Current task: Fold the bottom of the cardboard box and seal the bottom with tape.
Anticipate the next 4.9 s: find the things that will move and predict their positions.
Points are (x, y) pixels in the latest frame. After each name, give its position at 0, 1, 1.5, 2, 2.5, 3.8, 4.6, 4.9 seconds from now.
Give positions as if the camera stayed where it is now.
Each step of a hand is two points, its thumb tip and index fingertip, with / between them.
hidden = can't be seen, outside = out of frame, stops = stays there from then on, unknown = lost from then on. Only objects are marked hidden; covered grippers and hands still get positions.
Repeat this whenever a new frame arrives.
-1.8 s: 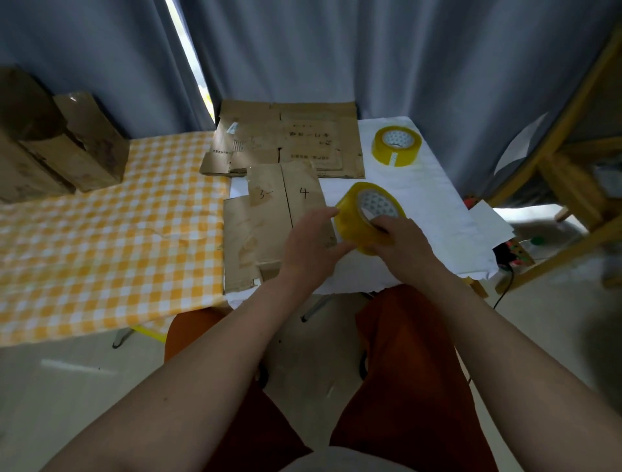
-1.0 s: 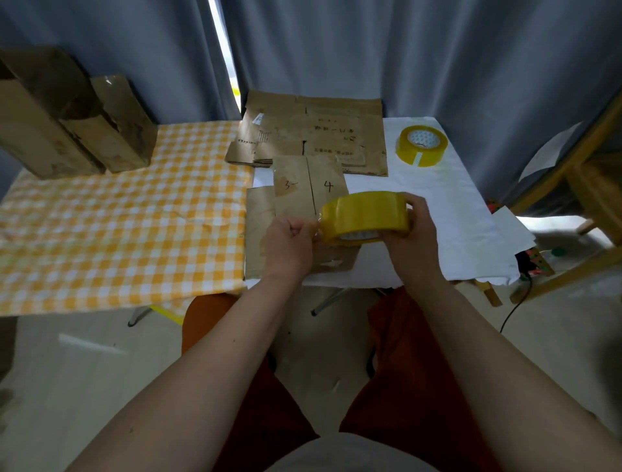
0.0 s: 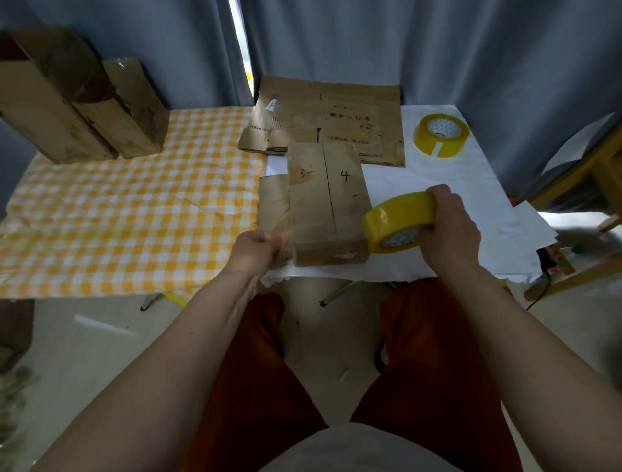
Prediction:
cardboard box marked 3 and 4: (323, 202) (323, 202) (319, 203) (325, 204) (326, 202) (343, 199) (341, 181) (341, 181)
yellow tape roll: (399, 222) (381, 215) (385, 213) (420, 226) (403, 238) (397, 248) (326, 251) (326, 252)
left hand: (279, 239)/(277, 248) (283, 255)/(281, 257) (319, 261)/(320, 216) (327, 281)/(317, 221) (333, 239)/(321, 220) (380, 231)/(331, 181) (307, 226)/(305, 244) (320, 231)/(314, 242)
right hand: (428, 226)/(430, 196) (409, 211)/(406, 180) (414, 206)/(404, 178) (448, 223)/(442, 195) (424, 238)/(420, 205) (406, 257)/(397, 229) (315, 254)/(326, 223) (317, 213)/(302, 217)

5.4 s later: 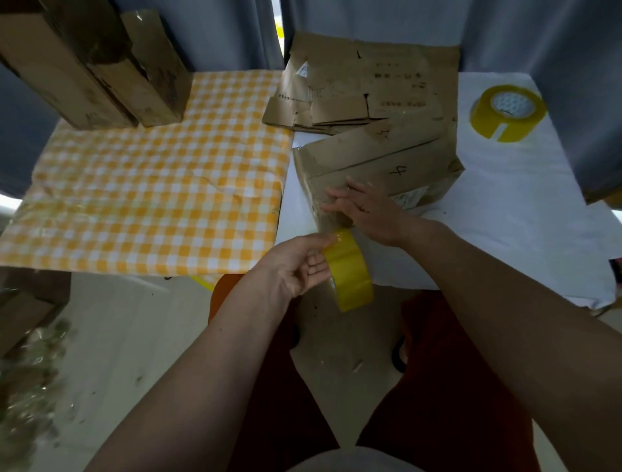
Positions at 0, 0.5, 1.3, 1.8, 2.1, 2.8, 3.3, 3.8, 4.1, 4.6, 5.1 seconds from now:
yellow tape roll: (347, 271) (359, 295) (356, 298) (352, 304) (348, 304) (340, 308) (337, 310) (338, 322) (345, 310) (365, 305) (364, 310)
small white box cutter: hidden hidden (415, 237) (358, 230) (341, 228) (359, 231) (342, 223) (341, 214) (414, 227) (447, 239) (447, 239)
left hand: (337, 244)/(336, 243) (353, 261)/(351, 260) (343, 260)/(341, 261) (348, 262)/(342, 263) (341, 259)/(337, 267) (334, 263)/(333, 267) (334, 265)/(332, 269) (334, 279)/(334, 281) (343, 263)/(343, 266) (360, 257)/(365, 262) (363, 262)/(367, 268)
right hand: (340, 197)/(317, 203) (361, 188)/(347, 196) (412, 228)/(412, 218) (351, 232)/(344, 232) (343, 225)/(336, 224) (355, 230)/(347, 227) (341, 225)/(344, 224) (339, 216)/(340, 215) (407, 226)/(410, 223) (394, 225)/(389, 222) (373, 254)/(367, 236)

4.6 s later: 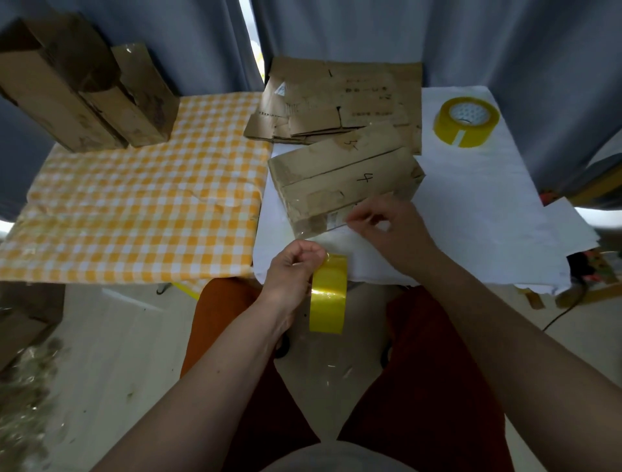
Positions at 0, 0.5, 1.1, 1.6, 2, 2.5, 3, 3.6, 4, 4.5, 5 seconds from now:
yellow tape roll: (328, 295) (328, 299) (328, 296) (341, 295) (359, 279) (402, 242) (468, 233) stops
left hand: (322, 252)/(326, 255) (326, 256)/(328, 261) (328, 254)/(329, 253) (341, 253)/(343, 253) (352, 237)/(355, 236) (352, 231)/(363, 208) (337, 245)/(347, 197) (295, 238)/(293, 202) (256, 239)/(254, 205) (315, 237)/(285, 217) (297, 182)/(286, 173)
right hand: (350, 220)/(345, 217) (333, 248)/(328, 232) (337, 239)/(331, 220) (341, 244)/(339, 239) (368, 229)/(384, 199) (389, 242)/(402, 195) (453, 245)/(456, 222) (313, 205)/(308, 185) (295, 221)/(294, 179) (295, 222)/(294, 180) (301, 216)/(295, 182)

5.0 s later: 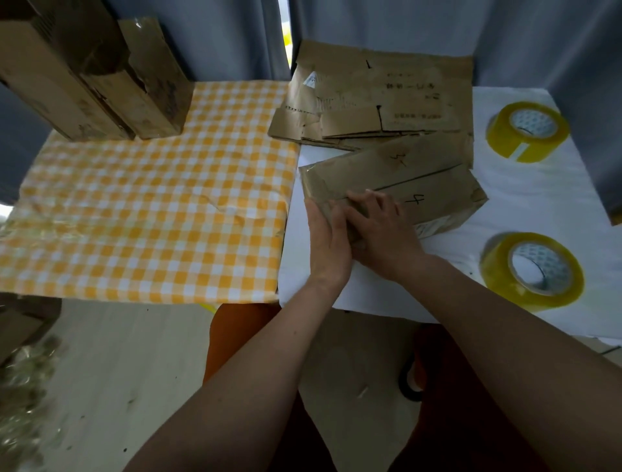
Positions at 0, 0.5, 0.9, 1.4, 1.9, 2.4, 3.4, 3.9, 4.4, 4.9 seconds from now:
cardboard box marked 3 and 4: (394, 193) (395, 190) (395, 193) (383, 198) (347, 173) (319, 159) (336, 169) (364, 222) stops
yellow tape roll: (532, 271) (532, 271) (532, 271) (532, 271) (532, 271) (532, 271) (532, 271) (532, 271) (532, 271) (514, 264)
left hand: (342, 203)/(325, 189) (329, 168)/(295, 159) (326, 171)/(287, 154) (318, 174)/(320, 182) (292, 189)/(274, 187) (296, 188)/(276, 209) (311, 206)/(315, 199) (346, 239)/(330, 219) (367, 303)/(387, 252) (372, 321)/(394, 268)
right hand: (340, 242)/(335, 200) (339, 252)/(343, 202) (340, 255)/(342, 203) (456, 172)/(477, 156) (420, 198)/(435, 206) (388, 205)/(404, 208) (385, 185)/(363, 187) (401, 243)/(398, 247) (482, 277)/(487, 263) (523, 295)/(521, 270)

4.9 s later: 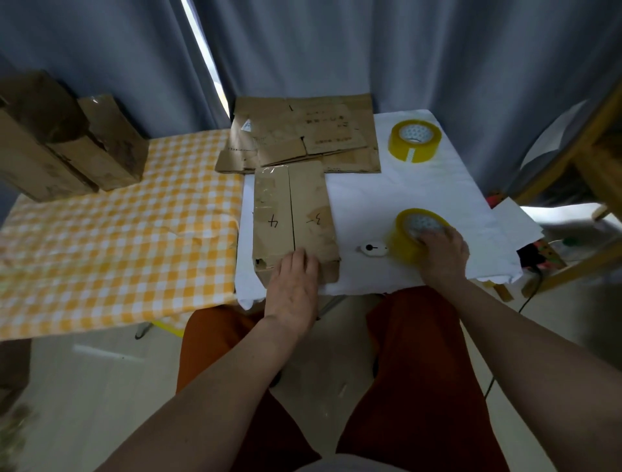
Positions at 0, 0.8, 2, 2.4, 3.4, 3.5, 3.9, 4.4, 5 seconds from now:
yellow tape roll: (420, 236) (331, 227) (303, 232) (328, 219) (345, 241) (344, 237) (332, 233) stops
left hand: (306, 291)/(315, 247) (330, 218)/(303, 197) (244, 225)/(251, 227) (276, 234)/(280, 243) (237, 276)/(239, 276) (236, 268)/(238, 271) (236, 258)/(240, 264) (255, 268)/(253, 274) (280, 300)/(267, 247)
right hand: (420, 254)/(417, 236) (339, 220)/(330, 212) (288, 267)/(290, 209) (344, 219)/(356, 188) (365, 240)/(362, 203) (366, 235)/(360, 192) (352, 221)/(337, 181) (343, 224)/(333, 186) (344, 235)/(348, 209)

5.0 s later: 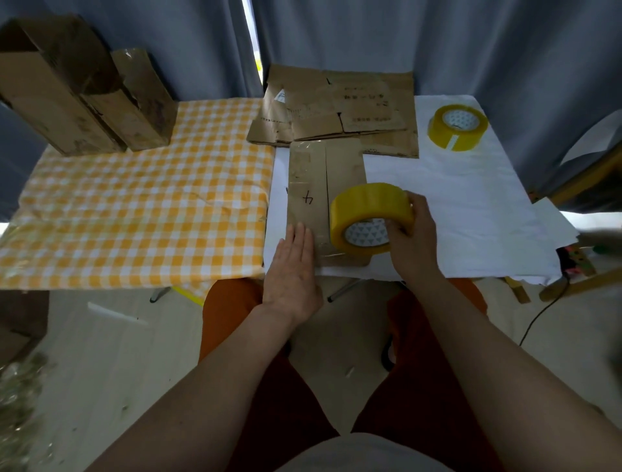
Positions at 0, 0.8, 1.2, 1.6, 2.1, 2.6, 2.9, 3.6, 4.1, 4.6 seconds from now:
cardboard box marked 3 and 4: (325, 201) (332, 203) (328, 198) (367, 191) (365, 172) (363, 172) (362, 178) stops
yellow tape roll: (370, 219) (411, 241) (405, 249) (376, 268) (346, 247) (341, 255) (350, 282) (357, 286) stops
small white box cutter: hidden hidden hidden (411, 234) (411, 234) (409, 235) (408, 235) (405, 236) (369, 218) (337, 225)
left hand: (314, 278)/(306, 224) (328, 277)/(308, 225) (379, 219)/(311, 192) (361, 225)/(367, 167) (332, 209)/(312, 241) (340, 228)/(321, 231) (344, 250)/(341, 253) (352, 255)/(349, 254) (346, 253)/(342, 256) (343, 248)/(333, 254)
right hand: (390, 218)/(397, 192) (438, 243)/(436, 222) (420, 258)/(422, 231) (385, 284)/(389, 260) (340, 261)/(350, 239) (317, 214)/(311, 182) (315, 204)/(311, 179) (406, 246)/(399, 232) (367, 227)/(359, 217) (336, 226)/(329, 230)

